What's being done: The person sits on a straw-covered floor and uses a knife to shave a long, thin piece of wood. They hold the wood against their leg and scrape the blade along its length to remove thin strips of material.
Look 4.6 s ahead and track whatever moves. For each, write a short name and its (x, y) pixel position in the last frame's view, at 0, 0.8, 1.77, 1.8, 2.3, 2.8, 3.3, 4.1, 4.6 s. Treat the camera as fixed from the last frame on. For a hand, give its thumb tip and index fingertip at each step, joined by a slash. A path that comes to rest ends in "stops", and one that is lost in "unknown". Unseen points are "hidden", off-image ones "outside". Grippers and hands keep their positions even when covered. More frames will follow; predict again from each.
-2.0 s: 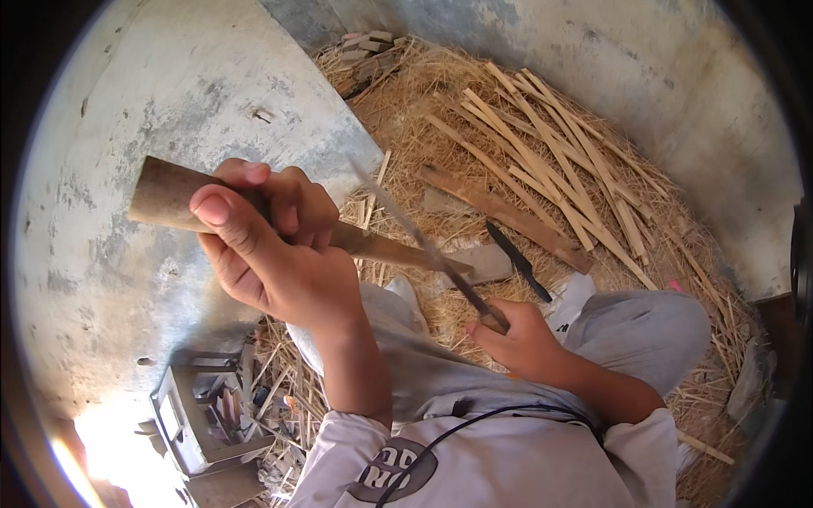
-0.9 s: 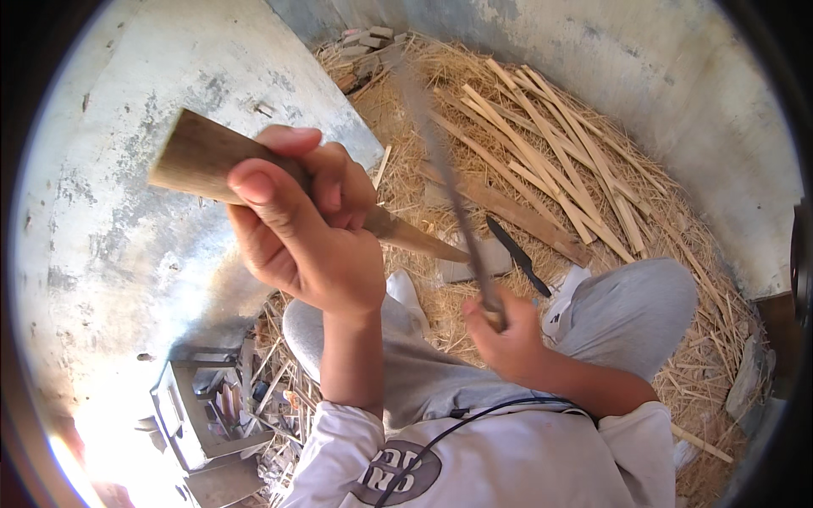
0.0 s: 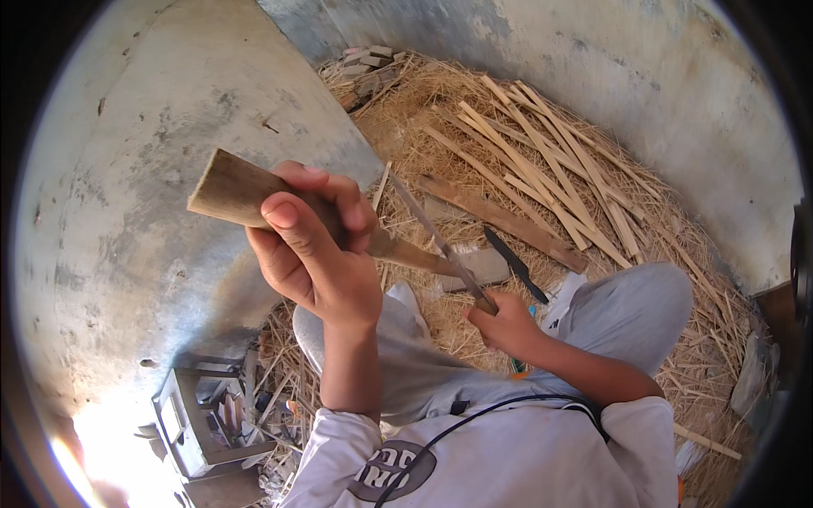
long bamboo strip: (380, 244) (408, 220) (382, 248) (381, 249) (364, 246) (345, 253) (350, 261) (336, 244) (331, 244)
machete with wooden handle: (445, 248) (463, 254) (450, 318) (455, 312) (465, 293) (465, 299) (464, 289) (473, 291) (466, 283)
left hand: (267, 215)/(312, 172) (287, 184)/(331, 151) (207, 234)/(254, 201) (205, 236)/(252, 204) (193, 224)/(234, 199) (181, 235)/(211, 213) (180, 246)/(197, 207) (185, 207)/(209, 190) (182, 207)/(202, 191)
right hand: (466, 310)/(479, 317) (477, 320)/(489, 326) (457, 331)/(462, 335) (458, 330)/(463, 335) (463, 313)/(466, 315) (472, 318)/(477, 319) (477, 318)/(483, 319) (480, 330)/(485, 333) (489, 333)/(494, 324)

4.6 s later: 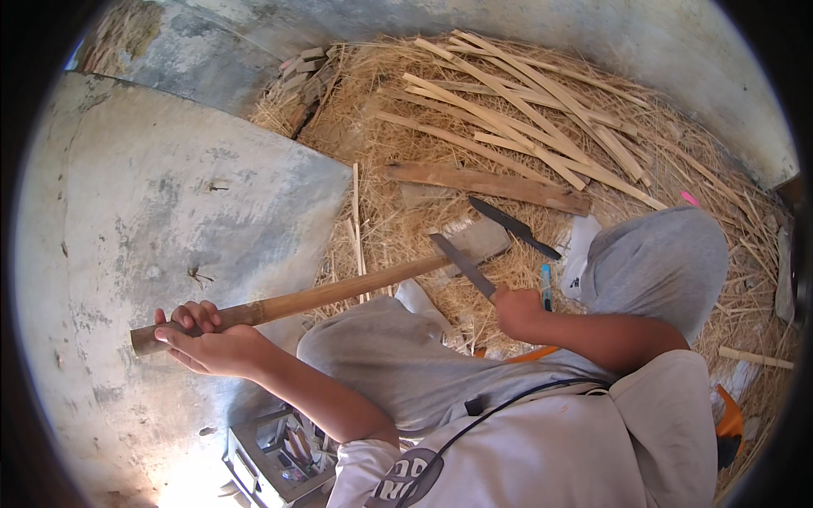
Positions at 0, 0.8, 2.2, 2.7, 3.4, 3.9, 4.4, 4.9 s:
long bamboo strip: (292, 304) (257, 316) (233, 401) (222, 388) (267, 333) (233, 390) (232, 396) (293, 309)
machete with wooden handle: (466, 268) (382, 293) (387, 288) (407, 240) (413, 264) (402, 293) (360, 184) (414, 187)
left hand: (150, 335)/(161, 309) (249, 328)/(263, 279) (139, 430)/(155, 368) (135, 417)/(155, 356) (192, 330)/(222, 291) (164, 444)/(175, 392) (172, 466)/(178, 427) (211, 346)/(253, 305)
right hand: (505, 313)/(508, 302) (460, 370)/(486, 394) (470, 353)/(497, 385) (474, 333)/(499, 368) (481, 316)/(502, 357) (477, 358)/(513, 380) (467, 303)/(477, 320) (480, 271)/(498, 301)

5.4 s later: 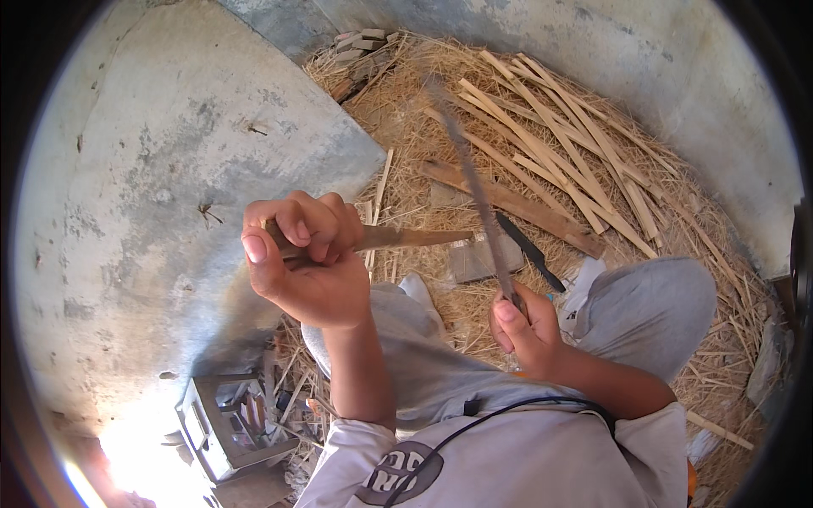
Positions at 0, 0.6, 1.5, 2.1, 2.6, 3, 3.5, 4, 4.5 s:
long bamboo strip: (373, 237) (384, 227) (386, 226) (385, 229) (371, 234) (379, 233) (384, 230) (367, 236) (380, 243)
machete with wooden handle: (480, 201) (446, 231) (427, 223) (511, 212) (447, 242) (434, 237) (406, 236) (418, 229) (420, 244)
left hand: (237, 238)/(300, 242) (263, 228)/(312, 239) (260, 233)/(314, 243) (263, 242)/(307, 253) (253, 251)/(296, 258) (260, 252)/(302, 261) (246, 251)/(295, 255) (236, 254)/(277, 269) (268, 276)/(313, 293)
right hand: (499, 305)/(501, 331) (476, 283)/(483, 316) (464, 314)/(482, 322) (471, 321)/(480, 332) (465, 326)/(475, 336) (456, 316)/(470, 325) (444, 309)/(451, 314) (447, 288)/(467, 292) (448, 318)/(455, 332)

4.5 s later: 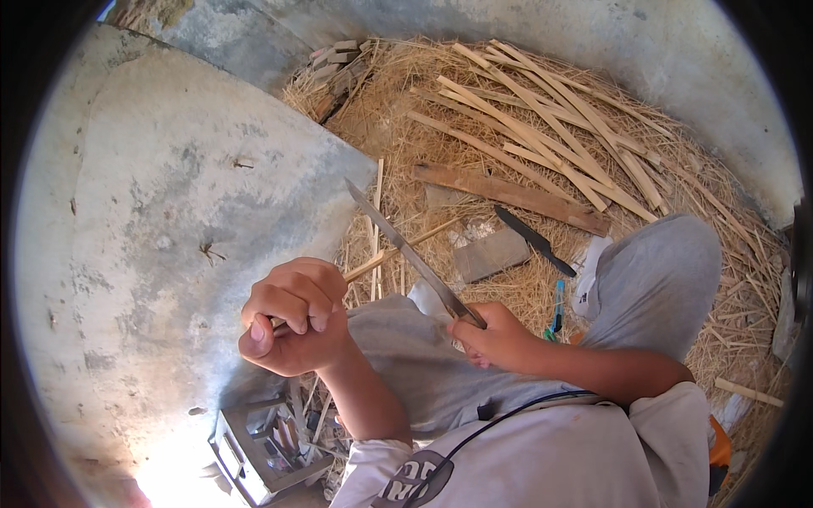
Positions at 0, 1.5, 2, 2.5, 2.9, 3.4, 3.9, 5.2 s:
long bamboo strip: (358, 271) (348, 260) (336, 276) (338, 288) (343, 290) (338, 297) (356, 286) (335, 195)
machete with wooden handle: (413, 257) (413, 253) (412, 253) (417, 247) (426, 239) (465, 201) (435, 222) (522, 85)
left hand: (255, 321)/(303, 328) (213, 334)/(283, 304) (206, 305)/(267, 325) (224, 306)/(284, 332) (232, 313)/(301, 333) (230, 328)/(299, 346) (256, 299)/(303, 327) (214, 154)/(243, 184)
right hand: (451, 327)/(461, 338) (461, 318)/(476, 318) (472, 316)/(484, 313) (474, 308)/(484, 303) (473, 309)/(493, 308) (475, 285)/(496, 288) (477, 292)/(494, 297) (462, 187)/(483, 210)

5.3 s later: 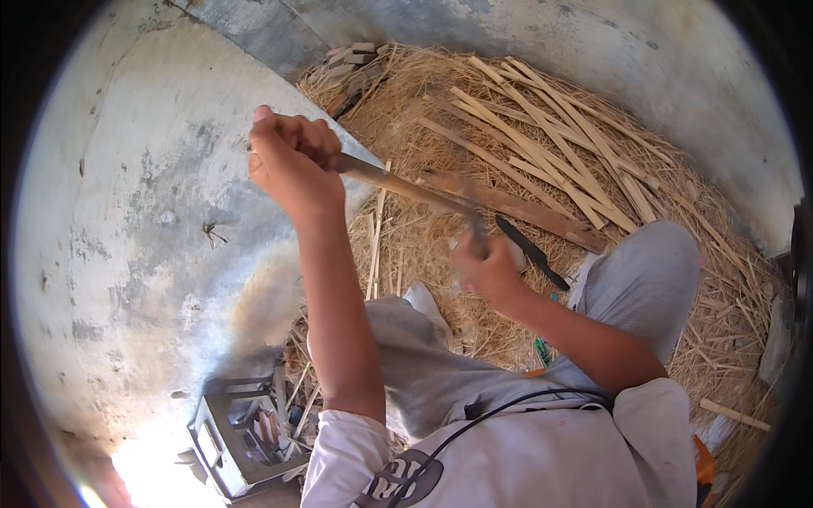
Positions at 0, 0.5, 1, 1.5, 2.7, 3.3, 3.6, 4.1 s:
long bamboo strip: (366, 173) (357, 186) (354, 183) (355, 176) (363, 190) (374, 184) (383, 172) (379, 172)
machete with wooden handle: (467, 184) (526, 147) (427, 211) (447, 214) (544, 135) (427, 204) (471, 238) (462, 199)
left hand: (261, 111)/(282, 148) (251, 140)/(276, 176) (207, 182)/(279, 180) (203, 185)/(289, 165) (222, 213)/(290, 190) (242, 191)/(301, 180) (257, 175)/(317, 166) (261, 166)/(321, 159)
right hand: (450, 253)/(466, 263) (464, 226)/(475, 246) (450, 278)/(464, 288) (461, 279)/(476, 285) (471, 245)/(476, 265) (462, 267)/(472, 274) (463, 260)/(468, 267) (465, 247)/(473, 253)

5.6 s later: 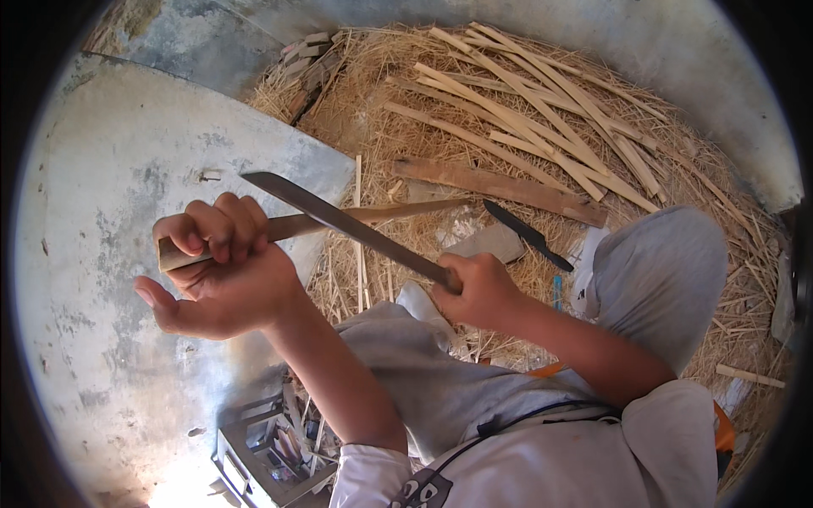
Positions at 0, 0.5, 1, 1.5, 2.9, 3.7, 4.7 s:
long bamboo strip: (311, 222) (309, 233) (306, 232) (290, 236) (282, 260) (265, 296) (264, 308)
machete with wooden handle: (356, 230) (395, 228) (450, 215) (457, 217) (460, 267) (464, 265) (479, 286)
left hand: (134, 287)/(197, 248) (139, 292)/(189, 268) (144, 292)/(198, 265) (145, 286)/(195, 261) (142, 328)/(182, 308) (118, 353)/(150, 356) (90, 347)/(115, 346)
right hand: (447, 284)/(456, 280) (442, 281)/(454, 285) (462, 269)/(467, 280) (485, 262)/(495, 265) (464, 290)/(469, 289) (475, 309)/(485, 316) (497, 336)/(507, 344)

